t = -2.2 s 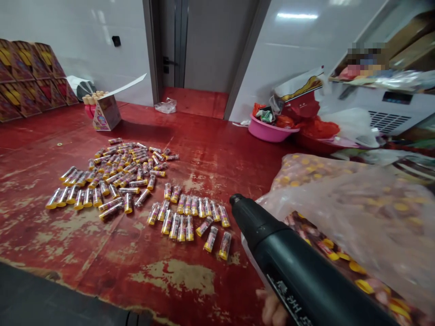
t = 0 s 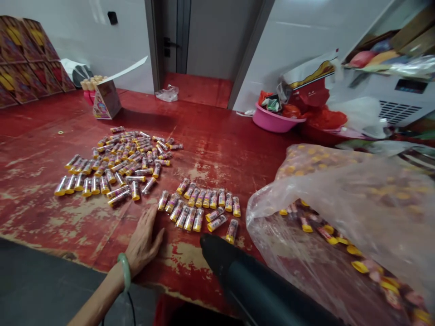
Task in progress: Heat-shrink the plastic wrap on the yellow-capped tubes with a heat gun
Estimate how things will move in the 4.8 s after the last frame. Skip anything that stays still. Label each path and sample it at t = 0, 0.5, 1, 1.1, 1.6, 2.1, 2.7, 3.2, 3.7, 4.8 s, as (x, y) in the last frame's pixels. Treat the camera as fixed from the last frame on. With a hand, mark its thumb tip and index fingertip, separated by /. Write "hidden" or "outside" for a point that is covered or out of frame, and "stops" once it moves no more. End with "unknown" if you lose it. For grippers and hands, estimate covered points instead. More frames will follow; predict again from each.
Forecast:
black heat gun: hidden hidden (229, 229) (232, 219) (265, 210) (285, 212) (350, 261) hidden hidden (262, 238)
yellow-capped tube: (163, 200) (163, 200) (163, 200) (152, 198) (164, 200) hidden hidden hidden hidden (179, 189)
left hand: (161, 229)/(158, 205) (142, 221)/(138, 202) (142, 211)/(142, 202) (151, 205)/(147, 197) (159, 205)/(165, 199) (185, 185)/(184, 179) (186, 179)/(185, 183) (188, 180)/(187, 182) (178, 181)/(181, 182) (138, 224)/(140, 220)

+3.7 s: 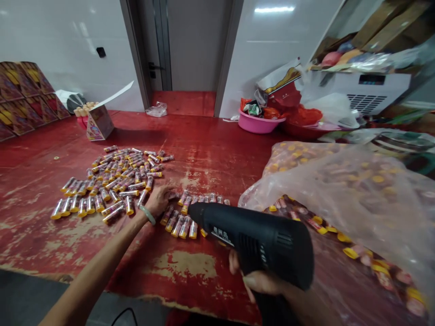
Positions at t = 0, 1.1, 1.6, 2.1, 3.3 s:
black heat gun: hidden (240, 234) (276, 235) (318, 237) (288, 203)
bunch of yellow-capped tubes: (181, 225) (181, 225) (181, 225) (173, 216) (151, 209)
left hand: (170, 191)/(173, 192) (133, 237)/(135, 233) (162, 240)/(165, 233) (190, 234)/(199, 222) (221, 220)/(220, 207)

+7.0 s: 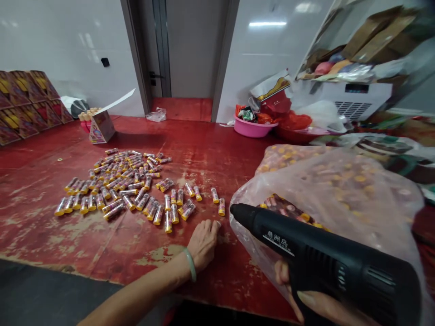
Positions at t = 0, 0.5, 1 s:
black heat gun: (231, 214) (214, 205) (200, 215)
left hand: (209, 238)/(217, 228) (152, 229)/(157, 223) (154, 227)/(158, 223)

